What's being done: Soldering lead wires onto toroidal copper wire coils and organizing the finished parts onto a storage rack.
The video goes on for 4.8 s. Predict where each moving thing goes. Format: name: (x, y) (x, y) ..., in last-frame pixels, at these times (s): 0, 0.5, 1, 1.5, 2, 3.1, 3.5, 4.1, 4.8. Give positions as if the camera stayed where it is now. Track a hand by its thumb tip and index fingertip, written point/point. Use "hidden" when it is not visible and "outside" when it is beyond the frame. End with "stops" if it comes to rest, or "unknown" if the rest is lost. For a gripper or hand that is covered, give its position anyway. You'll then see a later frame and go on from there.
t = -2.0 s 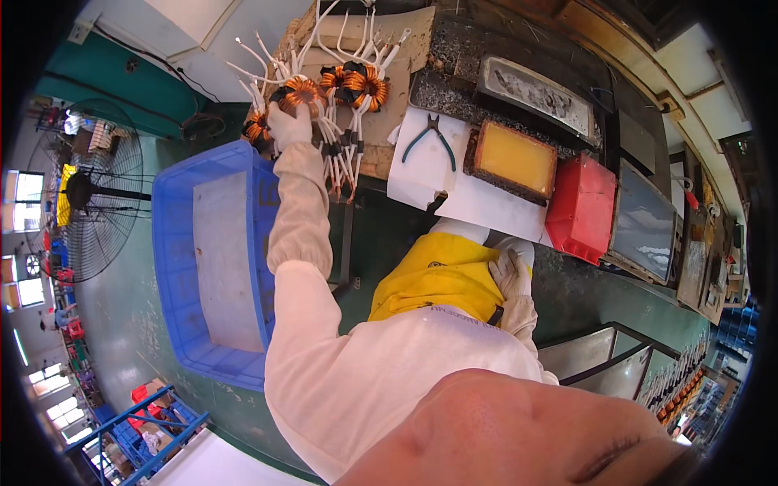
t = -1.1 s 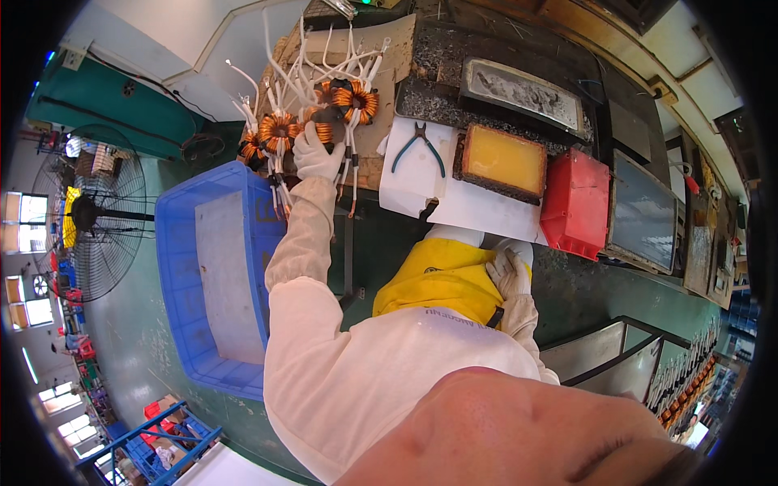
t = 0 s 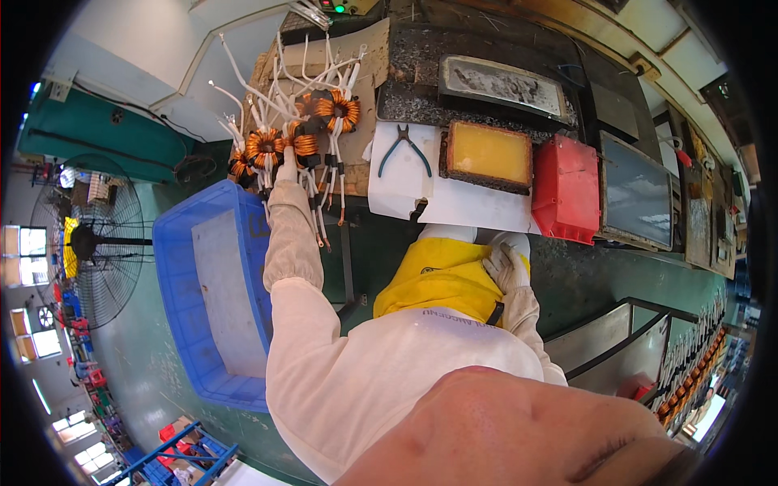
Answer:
toroidal copper coil with white leads: (304, 143) (294, 147) (317, 160) (456, 208) (536, 249) (580, 194) (581, 189) (596, 200) hidden
left hand: (289, 144)/(294, 168) (281, 150)/(299, 154) (299, 163)/(322, 165) (441, 210)/(430, 192) (490, 260)/(506, 209) (520, 185)/(523, 165) (525, 187)/(531, 161) (445, 156)/(443, 143) (452, 164)/(452, 162)
right hand: (512, 249)/(502, 243) (508, 247)/(498, 242) (516, 244)/(511, 236) (508, 223)/(517, 182) (610, 243)/(596, 235) (630, 209)/(623, 195) (621, 214)/(611, 200) (617, 182)/(618, 172) unknown

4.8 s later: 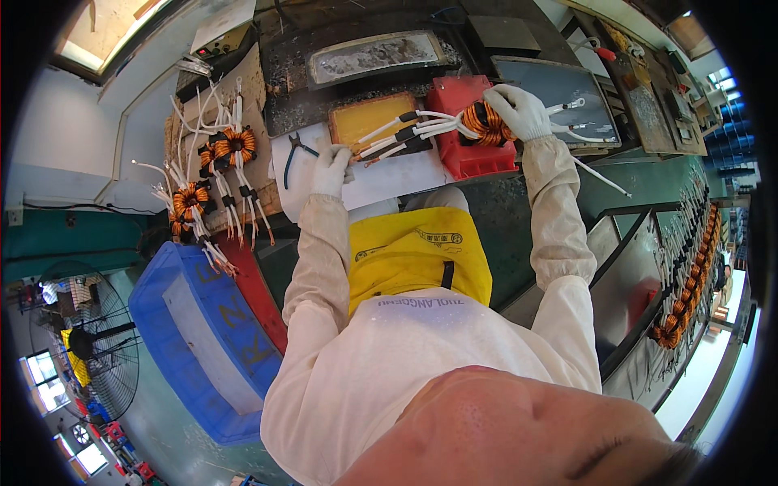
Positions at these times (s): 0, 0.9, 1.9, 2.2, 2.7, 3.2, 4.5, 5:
left hand: (345, 150)/(348, 148) (338, 146)/(348, 158) (443, 115)/(443, 112) (447, 115)/(448, 112) stops

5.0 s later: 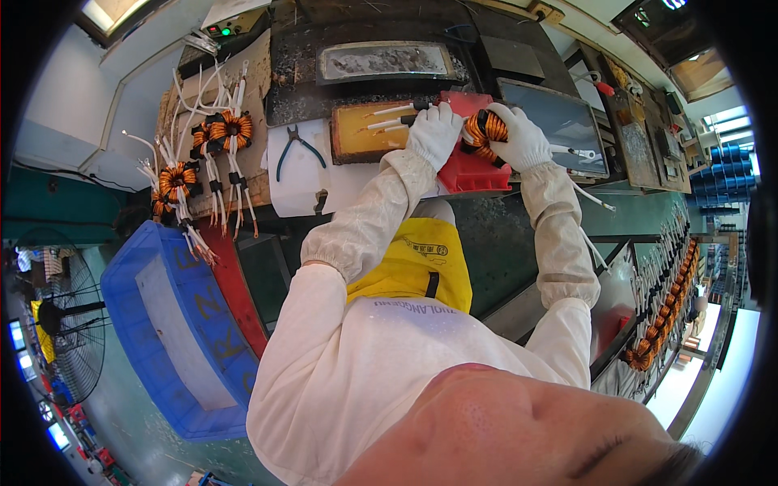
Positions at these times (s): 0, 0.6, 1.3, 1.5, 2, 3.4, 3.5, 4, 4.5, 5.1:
toroidal copper coil with white leads: (484, 134) (482, 133) (481, 132) (481, 132) (482, 132) (479, 112) (478, 109) (480, 104) stops
right hand: (496, 144)/(493, 109) (495, 144)/(491, 108) (493, 141)/(490, 108) (493, 142)/(489, 108) (494, 143)/(491, 109) (483, 121)/(496, 92) (482, 118)/(496, 89) (483, 111)/(494, 82) stops

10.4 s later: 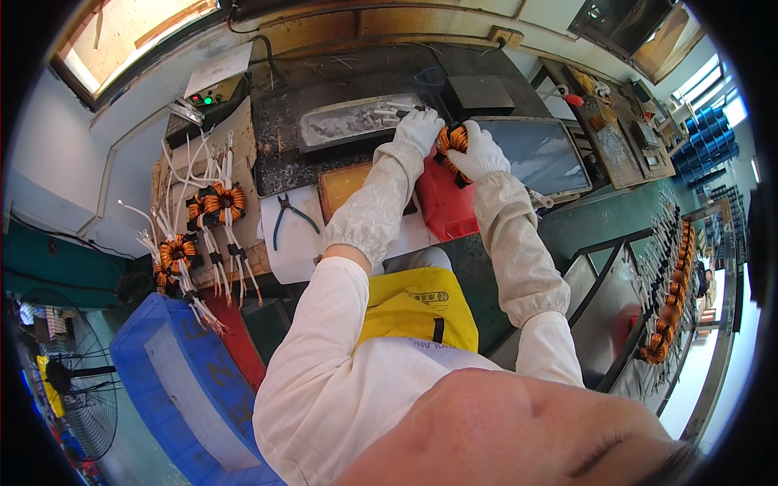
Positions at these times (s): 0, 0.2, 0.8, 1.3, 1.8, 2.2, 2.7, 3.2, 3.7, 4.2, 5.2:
toroidal copper coil with white leads: (455, 147) (456, 148) (461, 148) (476, 169) stops
left hand: (435, 134)/(438, 128) (436, 132)/(438, 120) (445, 235)/(455, 216) stops
right hand: (453, 155)/(469, 127) (450, 154)/(467, 126) (458, 155)/(478, 131) (469, 178)/(494, 164) (466, 179)/(495, 168) stops

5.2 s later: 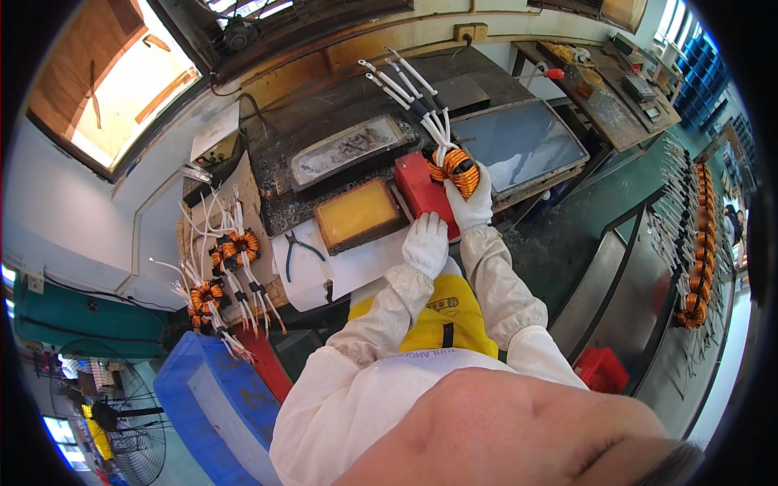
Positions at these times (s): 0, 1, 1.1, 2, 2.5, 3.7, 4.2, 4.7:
left hand: (442, 238)/(442, 222) (444, 237)/(442, 223) (443, 237)/(442, 223) (443, 239)/(442, 222) (444, 238)/(442, 224) (444, 237)/(443, 223) (443, 236)/(442, 223) (431, 182)/(420, 164)

